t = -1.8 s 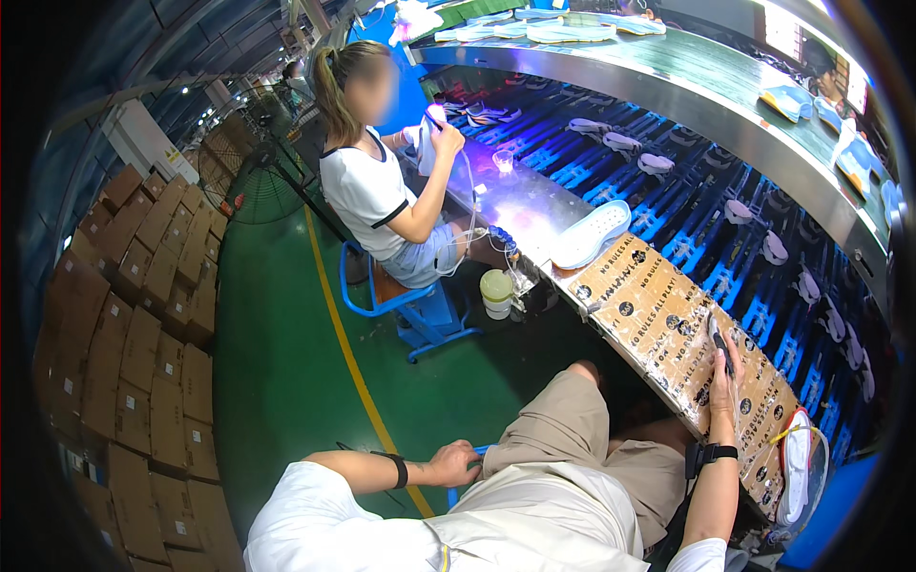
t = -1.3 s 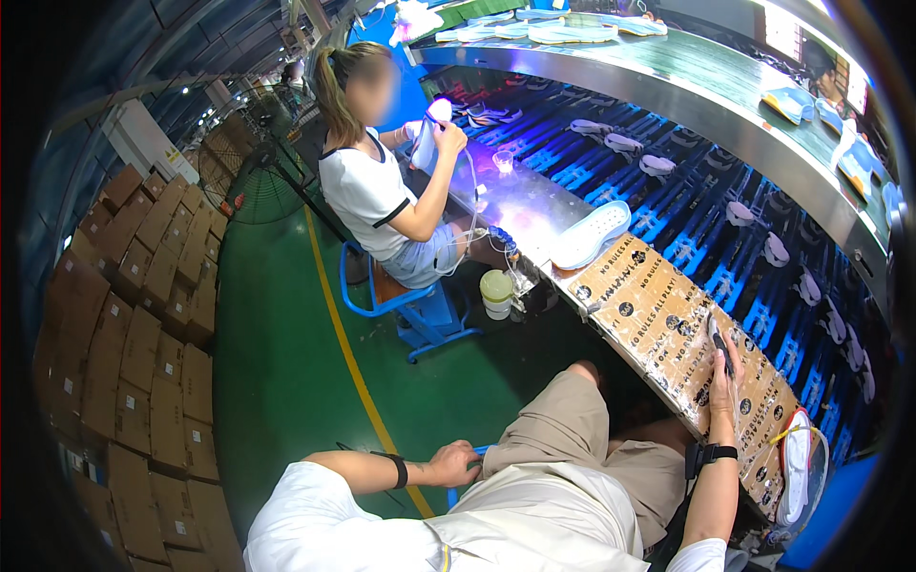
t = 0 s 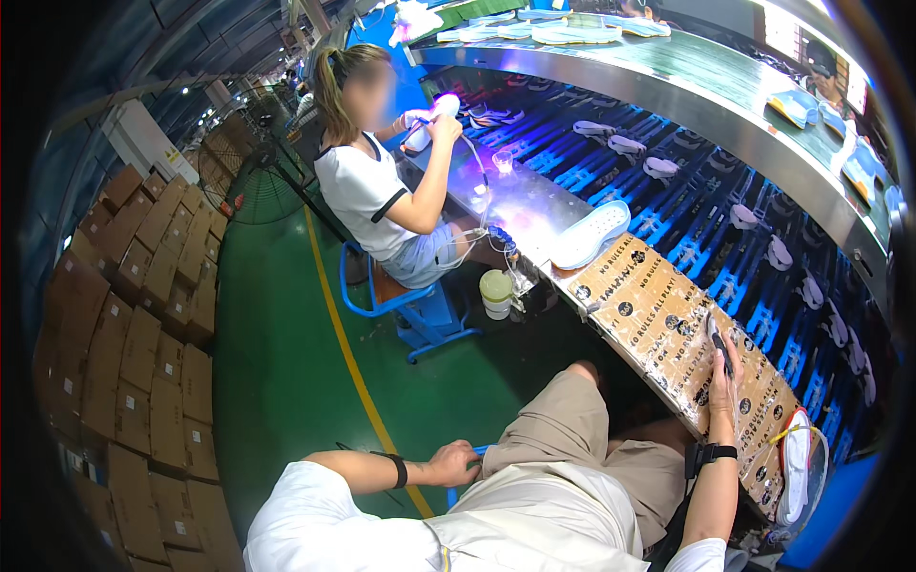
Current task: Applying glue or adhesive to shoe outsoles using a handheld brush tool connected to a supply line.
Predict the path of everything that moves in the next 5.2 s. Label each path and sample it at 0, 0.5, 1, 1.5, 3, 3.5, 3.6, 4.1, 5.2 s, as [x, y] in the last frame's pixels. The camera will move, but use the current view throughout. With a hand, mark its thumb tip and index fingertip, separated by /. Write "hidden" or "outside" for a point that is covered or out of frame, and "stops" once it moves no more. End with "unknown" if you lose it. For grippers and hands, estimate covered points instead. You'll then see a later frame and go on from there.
black glue brush with supply tube: [720, 347] [719, 346] [719, 345] [717, 340] hidden [709, 338] [714, 344] [714, 350] [683, 410]
light blue outsole with orange toe: [591, 235] [591, 235] [591, 235] [591, 235] [576, 231] [580, 220] [603, 222] [587, 386] [641, 363]
left hand: [477, 469]/[480, 461] [476, 469]/[479, 460] [476, 467]/[479, 458] [477, 463]/[477, 455] [551, 250]/[531, 248] [548, 238]/[544, 240] [560, 213]/[557, 217] [583, 329]/[606, 330] [639, 327]/[670, 350]

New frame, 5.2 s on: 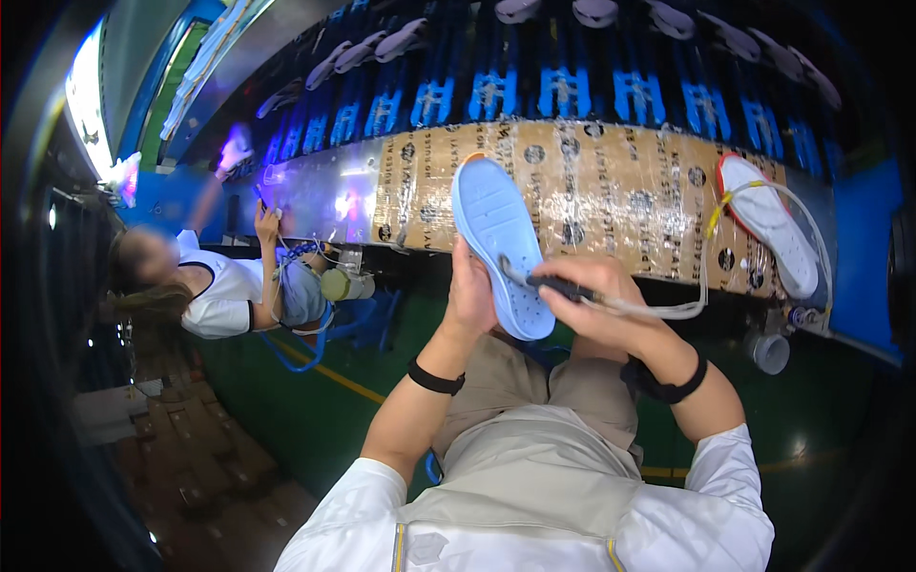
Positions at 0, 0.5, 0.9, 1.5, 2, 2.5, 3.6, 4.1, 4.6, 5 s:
black glue brush with supply tube: [558, 286] [548, 335] [536, 322] [511, 256] [345, 201] [360, 58] [509, 105] [604, 101] [580, 135] [513, 222]
light blue outsole with orange toe: [502, 246] [524, 337] [506, 298] [435, 168] [261, 117] [342, 29] [461, 98] [443, 194] [505, 214] [495, 180]
left hand: [454, 230]/[514, 216] [474, 322]/[534, 300] [456, 284]/[514, 260] [366, 160]/[464, 131] [184, 151]/[290, 61] [236, 32]/outside [405, 24]/[457, 83] [356, 197]/[433, 183] [465, 223]/[527, 208] [450, 200]/[512, 169]
right hand: [549, 296]/[540, 278] [528, 340]/[518, 312] [523, 334]/[504, 314] [489, 294]/[453, 255] [345, 268]/[285, 212] [368, 133]/[289, 96] [499, 148]/[428, 108] [581, 109]/[570, 106] [559, 137]/[560, 139] [493, 230]/[484, 209]

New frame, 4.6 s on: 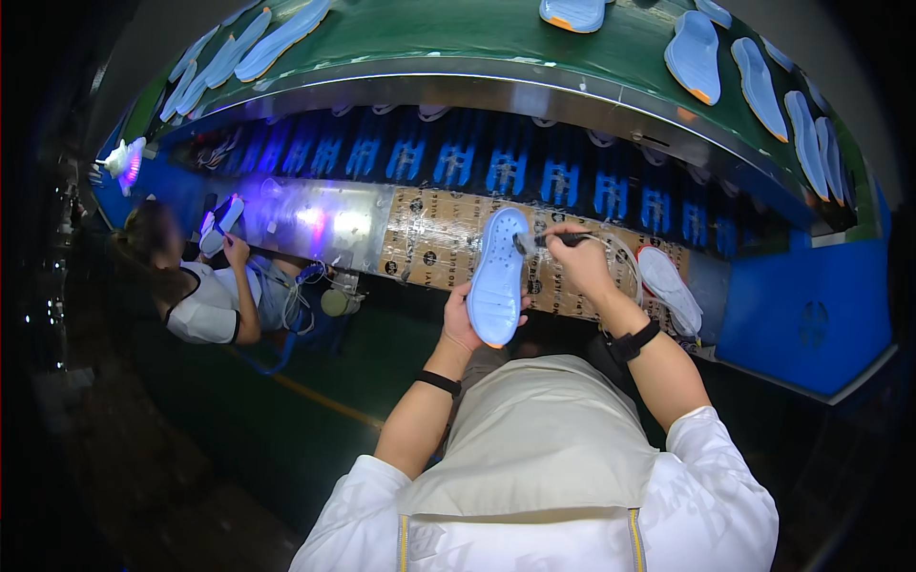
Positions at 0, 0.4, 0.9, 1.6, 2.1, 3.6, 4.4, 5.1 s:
black glue brush with supply tube: [561, 239] [532, 304] [548, 243] [521, 312] [533, 326] [627, 324] [603, 311] [604, 263]
light blue outsole with orange toe: [498, 277] [505, 265] [521, 290] [489, 279] [445, 271] [544, 142] [509, 19] [508, 21]
left hand: [470, 281]/[512, 274] [475, 271]/[516, 255] [475, 283]/[535, 272] [438, 273]/[485, 243] [385, 263]/[465, 219] [431, 87]/[535, 93] [493, 42]/[476, 19] [422, 30]/[406, 5]
right hand: [549, 240]/[546, 237] [521, 306]/[517, 294] [533, 242]/[529, 221] [506, 316]/[488, 297] [516, 342]/[501, 323] [604, 336]/[601, 307] [588, 319]/[588, 295] [593, 263]/[591, 249]

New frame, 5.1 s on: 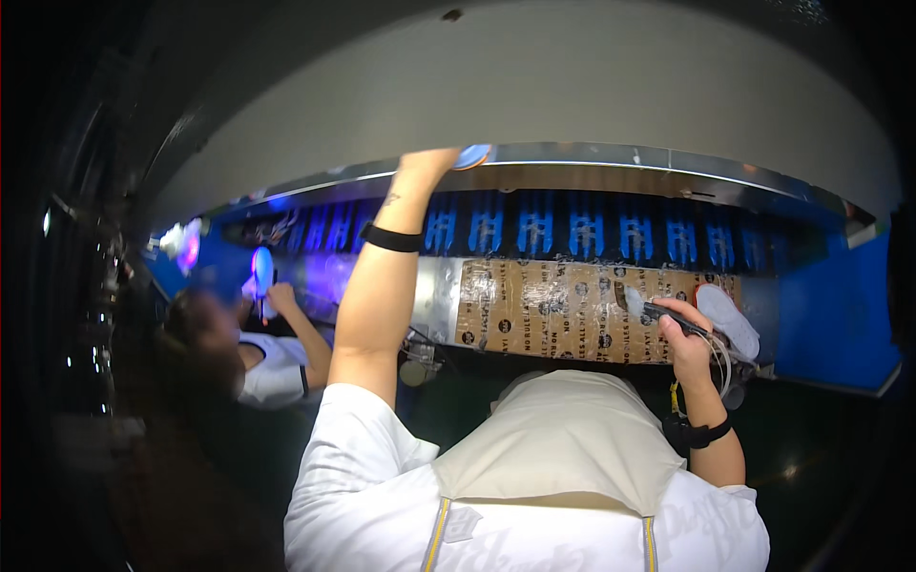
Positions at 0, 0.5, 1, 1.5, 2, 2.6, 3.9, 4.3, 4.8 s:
black glue brush with supply tube: [670, 316] [658, 278] [561, 279] [582, 269] [593, 340] [604, 310] [612, 288] [577, 287] [560, 341]
light blue outsole with orange toe: [474, 154] [462, 237] [525, 308] [545, 311] [505, 286] [497, 231] [494, 320] [523, 314] [515, 292]
left hand: [471, 110]/[450, 85] [465, 238]/[472, 222] [453, 299]/[523, 262] [482, 285]/[545, 255] [446, 270]/[527, 238] [413, 207]/[524, 180] [433, 307]/[486, 299] [501, 323]/[539, 313] [482, 309]/[526, 283]
right hand: [661, 318]/[657, 304] [655, 279]/[642, 265] [569, 284]/[553, 270] [572, 287]/[552, 268] [585, 368]/[559, 356] [590, 338]/[567, 323] [600, 297]/[591, 290] [565, 291]/[562, 287] [547, 347]/[530, 332]

